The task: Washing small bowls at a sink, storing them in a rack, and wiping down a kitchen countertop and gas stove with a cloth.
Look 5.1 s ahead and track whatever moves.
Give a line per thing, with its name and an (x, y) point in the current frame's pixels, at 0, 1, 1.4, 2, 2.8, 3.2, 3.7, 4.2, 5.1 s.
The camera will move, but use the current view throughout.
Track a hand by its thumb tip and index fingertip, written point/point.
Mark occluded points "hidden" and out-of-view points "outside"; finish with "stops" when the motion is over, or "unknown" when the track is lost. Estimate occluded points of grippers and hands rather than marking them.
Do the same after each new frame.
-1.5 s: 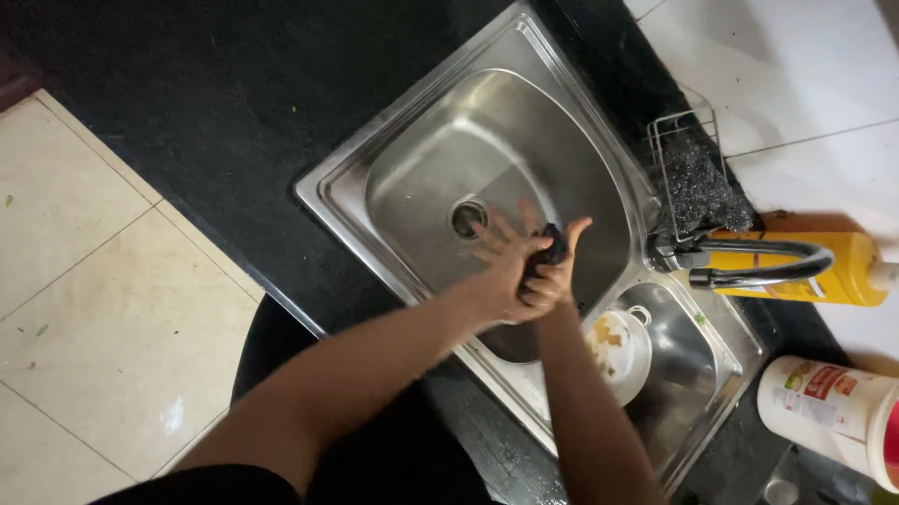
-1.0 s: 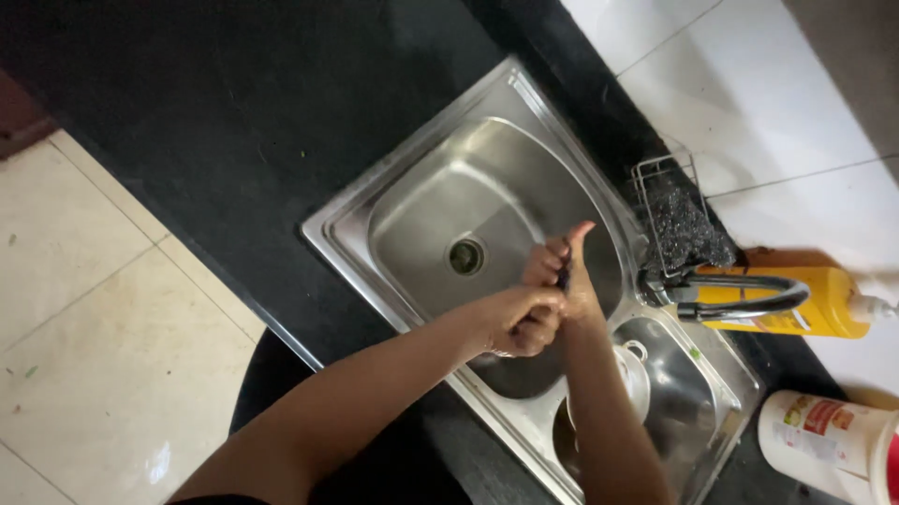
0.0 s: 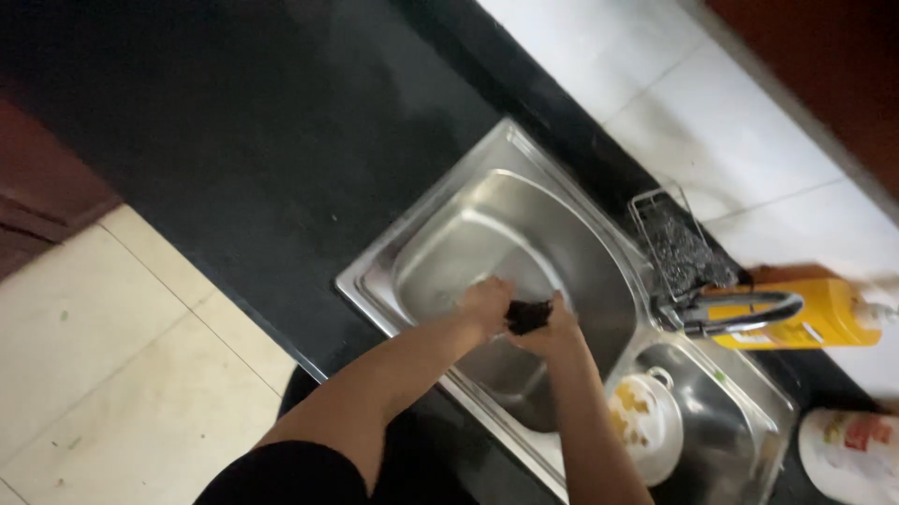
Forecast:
dark purple striped cloth: (528, 316) outside outside hidden outside outside outside hidden outside
left hand: (505, 323)/(503, 293) outside outside unknown
right hand: (549, 295)/(532, 301) outside outside unknown

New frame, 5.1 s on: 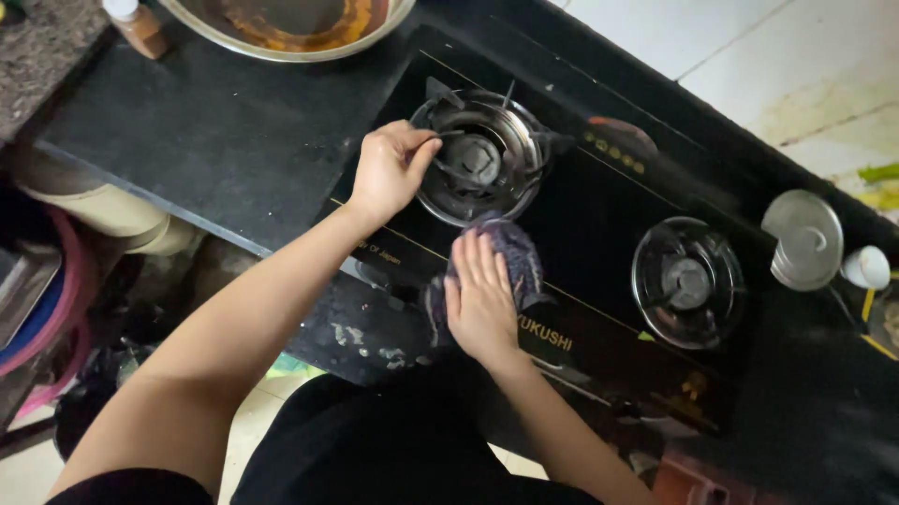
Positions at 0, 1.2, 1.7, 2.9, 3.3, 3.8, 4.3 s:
dark purple striped cloth: (499, 269) (635, 346) (779, 458) (677, 345) (670, 173) (759, 300) (744, 401)
black burner grate: (485, 149) (498, 165) stops
black burner grate: (688, 282) (688, 282) (696, 279) (622, 190) (607, 199) (673, 209) (710, 265)
left hand: (435, 145)/(437, 138) (549, 239)/(558, 221) (672, 309)/(660, 298) (574, 234)/(570, 248) (561, 259)/(558, 275) (633, 261)/(627, 269) (693, 287)/(680, 289)
right hand: (451, 280)/(464, 239) (592, 368)/(595, 332) (817, 456)/(810, 451) (632, 383)/(613, 361) (635, 187)/(634, 162) (743, 311)/(751, 287) (753, 449)/(736, 418)

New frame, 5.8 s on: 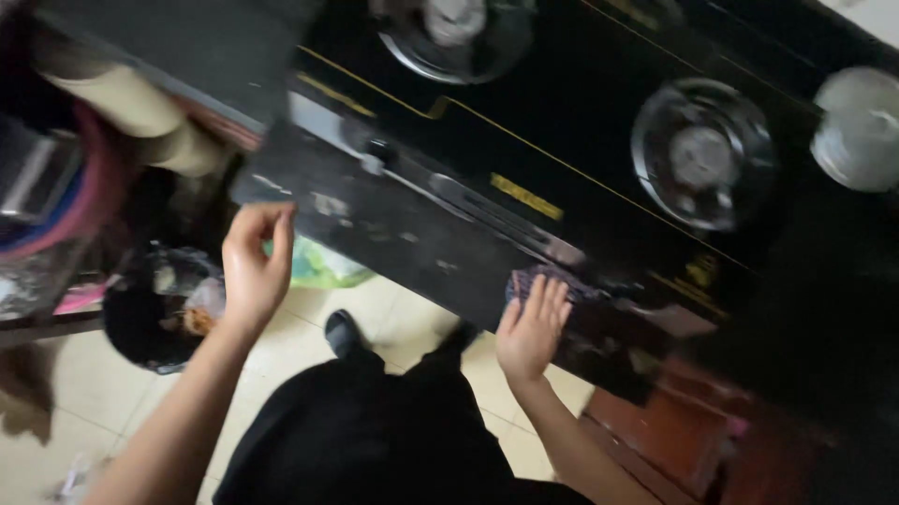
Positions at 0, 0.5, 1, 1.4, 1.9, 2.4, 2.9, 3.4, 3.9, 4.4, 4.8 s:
dark purple striped cloth: (541, 290) (163, 181) (355, 307) (545, 448) outside outside outside outside outside outside outside
left hand: (289, 216)/(296, 213) (106, 295)/(116, 286) (248, 268)/(263, 266) (517, 396)/(518, 400) outside outside outside outside outside outside outside
right hand: (511, 301)/(537, 276) (158, 197)/(142, 179) (369, 303)/(367, 282) (614, 467)/(570, 423) outside outside outside outside outside outside outside

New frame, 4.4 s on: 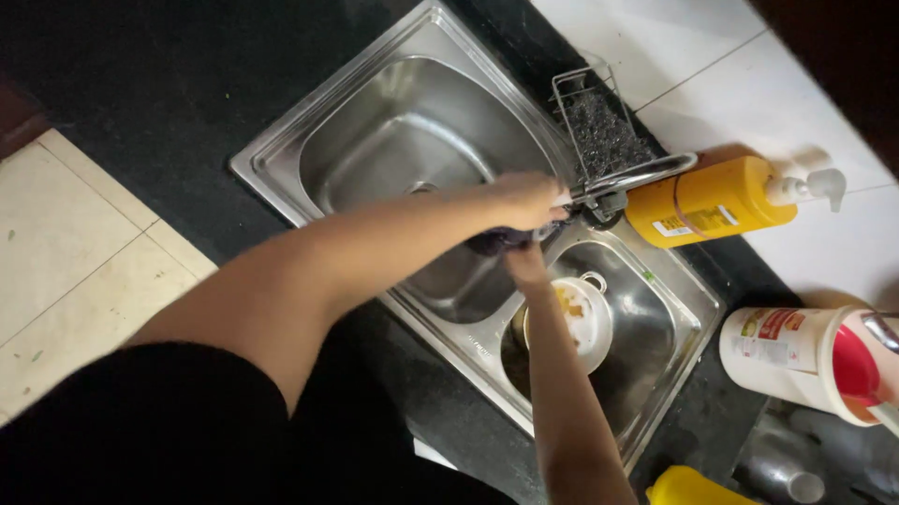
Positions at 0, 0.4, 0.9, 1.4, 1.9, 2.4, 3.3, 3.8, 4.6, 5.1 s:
dark purple striped cloth: (503, 238) (498, 216) (489, 220) (482, 223) (466, 225) (453, 217) (490, 225) (496, 210) (516, 241) (474, 241)
left hand: (561, 213)/(555, 205) (499, 165)/(495, 170) (505, 171)/(499, 189) (506, 203)/(497, 185) (470, 171)/(491, 163) (424, 208)/(400, 192) (495, 207)/(514, 226) (539, 225)/(548, 208) (523, 223)/(536, 226) (503, 232)/(514, 198)
right hand: (497, 234)/(506, 224) (533, 213)/(518, 214) (506, 196)/(495, 212) (510, 231)/(512, 227) (484, 231)/(489, 235) (486, 241)/(506, 228) (476, 231)/(477, 241) (530, 207)/(531, 210) (617, 215)/(615, 209) (493, 242)/(510, 208)

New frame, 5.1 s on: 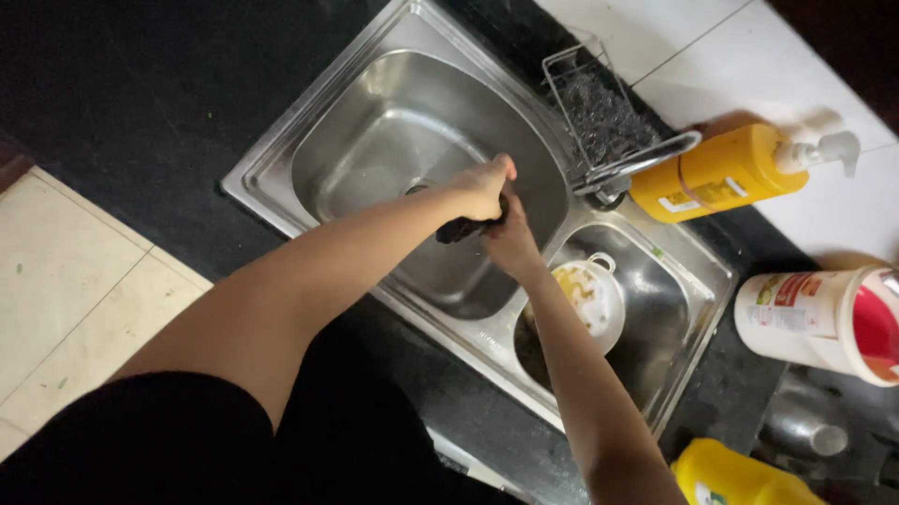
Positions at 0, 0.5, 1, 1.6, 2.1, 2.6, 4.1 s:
dark purple striped cloth: (471, 224) (464, 237) (494, 245) (506, 206) (492, 192) (490, 194) (471, 222)
left hand: (499, 213)/(508, 177) (477, 196)/(472, 225) (507, 210)/(516, 250) (521, 236)/(512, 235) (494, 195)/(480, 211) (487, 238)/(474, 236) (453, 245)/(454, 194)
right hand: (490, 224)/(505, 187) (457, 270)/(466, 242) (511, 196)/(502, 218) (489, 136)/(485, 173) (518, 151)/(513, 165) (560, 162)/(498, 163) (492, 219)/(481, 237)

